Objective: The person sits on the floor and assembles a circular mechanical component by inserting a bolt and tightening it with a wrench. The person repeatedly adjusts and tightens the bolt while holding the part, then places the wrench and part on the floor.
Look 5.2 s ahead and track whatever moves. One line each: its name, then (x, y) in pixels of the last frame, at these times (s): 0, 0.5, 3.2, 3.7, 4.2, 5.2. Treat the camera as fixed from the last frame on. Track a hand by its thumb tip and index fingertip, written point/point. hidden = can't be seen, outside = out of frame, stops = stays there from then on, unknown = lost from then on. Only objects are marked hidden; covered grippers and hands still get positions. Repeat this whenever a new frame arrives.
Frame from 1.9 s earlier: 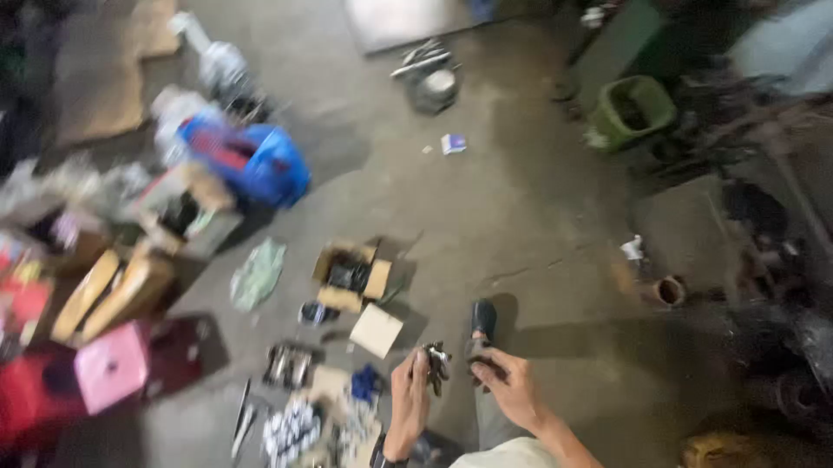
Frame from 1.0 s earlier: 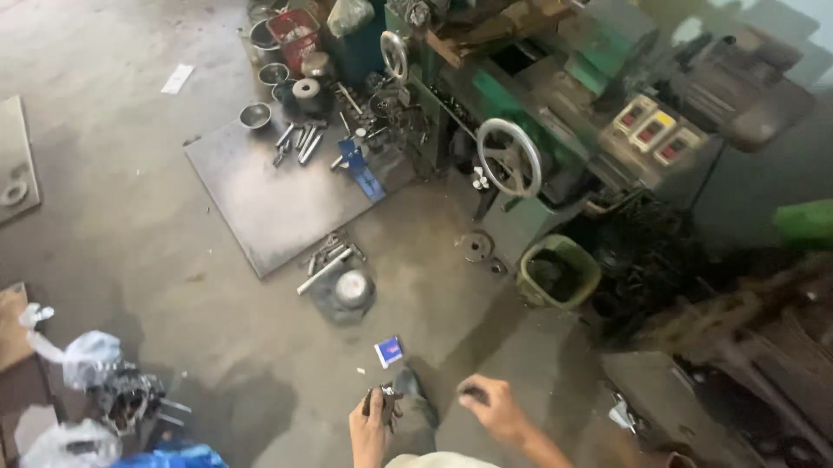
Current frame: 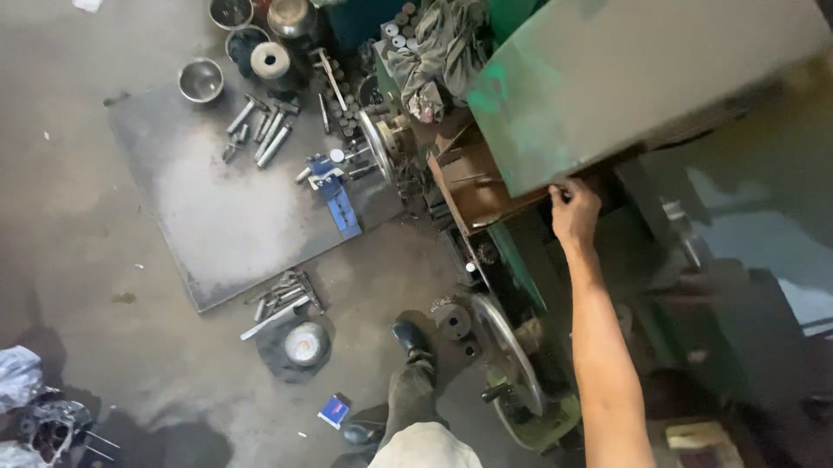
toothed metal sprocket with bolt: hidden hidden (618, 393) outside outside outside
small dark metal tool: (561, 191) (434, 248) outside outside outside outside
right hand: (552, 185)/(552, 178) (426, 235)/(422, 229) outside outside outside outside

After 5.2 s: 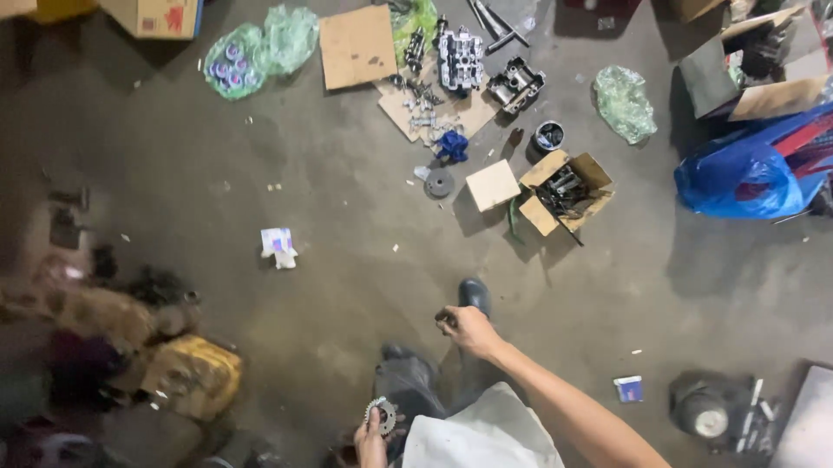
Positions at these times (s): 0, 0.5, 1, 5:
toothed metal sprocket with bolt: (381, 416) (333, 285) (328, 183) hidden
small dark metal tool: (445, 319) (413, 215) (403, 112) hidden
stained square cardboard sheet: (357, 47) (357, 47) (357, 47) (347, 77)
gray striped rag: hidden outside outside (304, 36)
left hand: (373, 407)/(385, 403) (328, 277)/(340, 282) (325, 180)/(330, 189) (310, 26)/(309, 20)
right hand: (441, 324)/(439, 319) (408, 216)/(411, 215) (398, 113)/(401, 113) (367, 78)/(379, 74)

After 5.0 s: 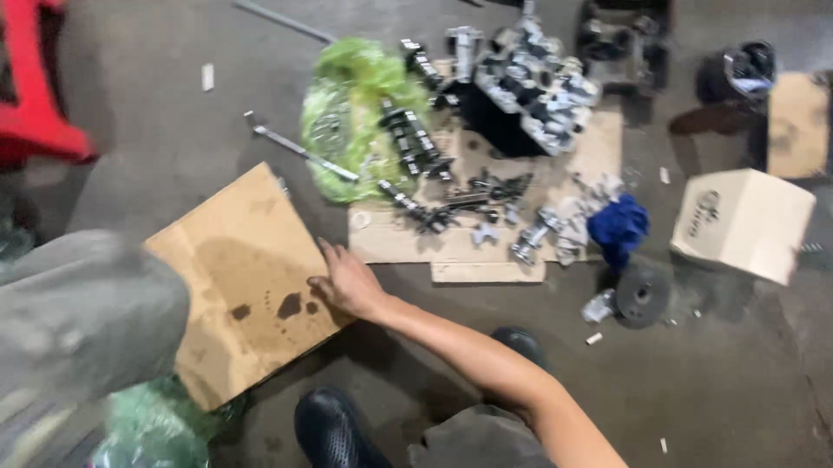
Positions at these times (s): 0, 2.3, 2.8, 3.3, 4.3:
small silver wrench: hidden hidden (653, 170) (613, 193) hidden
gray striped rag: (85, 331) (357, 193) stops
yellow-green plastic bag: (358, 117) (388, 130) (413, 107) stops
right hand: (313, 278)/(323, 244) (443, 130)/(441, 103) (620, 200)/(655, 187) (624, 189)/(633, 182) (530, 314)/(525, 282)

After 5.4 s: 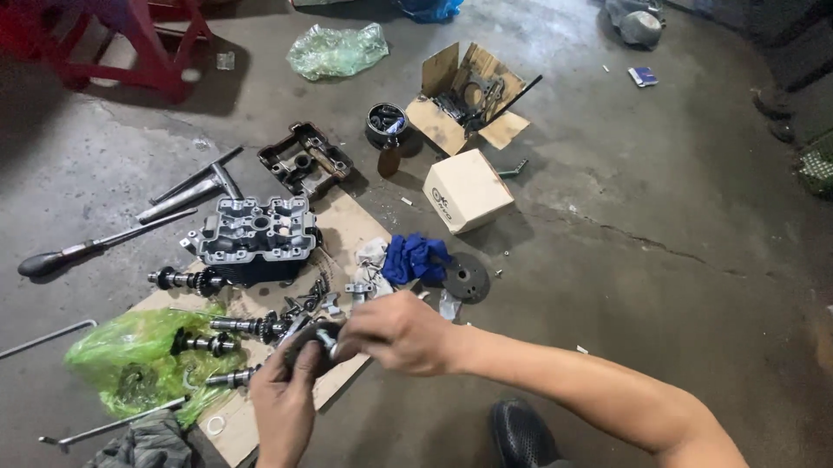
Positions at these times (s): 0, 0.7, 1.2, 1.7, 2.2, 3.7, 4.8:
toothed metal sprocket with bolt: (316, 343) (330, 363) (319, 391) (315, 350) (322, 366) (373, 391) (357, 377)
small silver wrench: hidden (428, 294) (402, 324) (375, 364) (427, 333) (433, 363) (390, 440)
left hand: (316, 347)/(321, 330) (330, 369)/(330, 355) (329, 395)/(332, 381) (321, 350)/(310, 325) (336, 376)/(340, 349) (372, 401)/(386, 385) (358, 379)/(356, 361)
right hand: (344, 351)/(350, 345) (380, 376)/(383, 356) (376, 395)/(382, 379) (357, 353)/(352, 358) (361, 381)/(364, 372) (433, 363)/(419, 371) (380, 384)/(378, 391)

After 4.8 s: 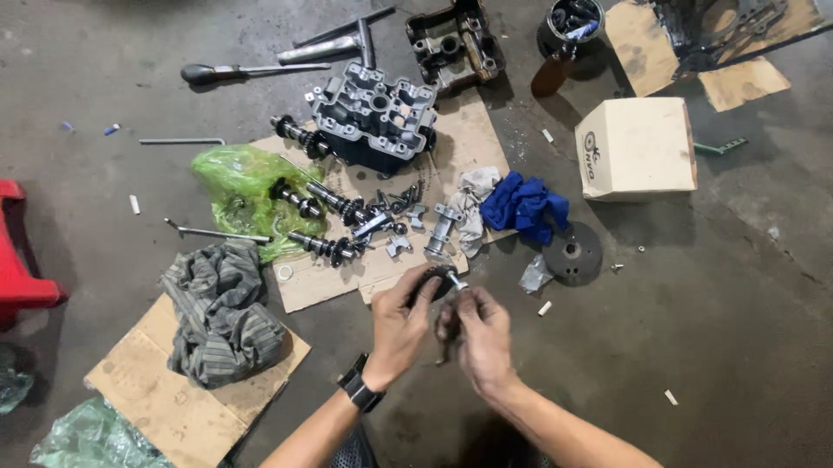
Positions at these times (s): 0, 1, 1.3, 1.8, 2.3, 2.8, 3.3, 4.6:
toothed metal sprocket with bolt: (435, 281) (445, 290) (468, 300) (480, 308) (475, 300) (483, 306) (476, 314) (489, 324)
dark round metal disc with holes: (573, 252) (573, 252) (573, 252) (566, 254) (530, 292) (483, 306) (474, 314) (476, 332)
small silver wrench: (444, 351) hidden hidden (507, 338) (498, 333) hidden hidden hidden
left hand: (434, 283)/(439, 266) (420, 283)/(441, 274) (453, 302)/(461, 293) (470, 316)/(470, 303) (475, 307)/(475, 305) (472, 306)/(463, 316) (446, 299)/(453, 308) (449, 312)/(469, 308)
right hand: (455, 298)/(449, 303) (478, 310)/(472, 303) (488, 313)/(485, 307) (587, 262)/(598, 265) (562, 310)/(562, 307) (515, 316)/(514, 309) (513, 326)/(508, 319) (498, 360)/(488, 291)

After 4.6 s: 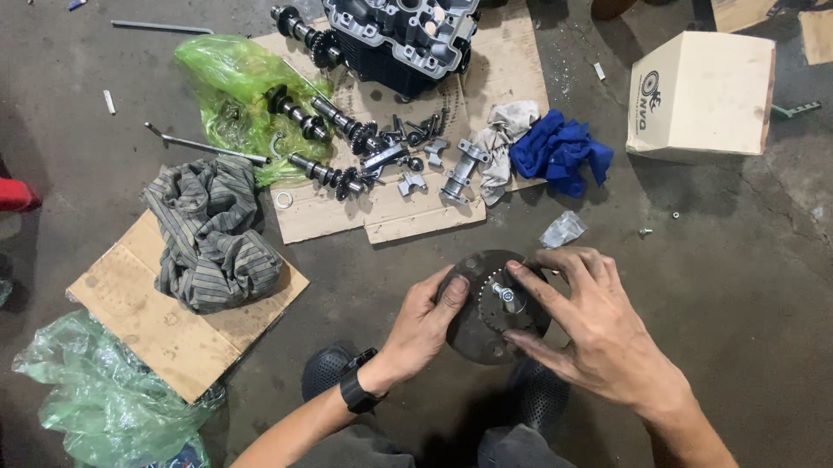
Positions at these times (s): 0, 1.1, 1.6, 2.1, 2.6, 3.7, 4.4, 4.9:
toothed metal sprocket with bolt: (508, 300) (510, 307) (507, 294) (509, 291) (519, 305) (483, 290) (445, 274) (458, 290)
dark round metal disc with holes: (492, 307) (496, 312) (487, 301) (491, 302) (498, 298) (471, 300) (429, 282) (442, 295)
small silver wrench: hidden hidden hidden (469, 275) (468, 273) hidden (532, 255) (575, 221)
left hand: (463, 282)/(485, 275) (465, 298)/(485, 280) (490, 314)/(487, 280) (496, 321)/(486, 273) (499, 333)/(499, 272) (468, 288)/(469, 274) (426, 275)/(426, 257) (445, 296)/(448, 272)
right hand: (513, 340)/(515, 264) (518, 347)/(523, 268) (513, 334)/(538, 272) (531, 322)/(539, 304) (538, 331)/(544, 314) (514, 292)/(519, 268) (528, 273)/(524, 255) (481, 309)/(494, 287)

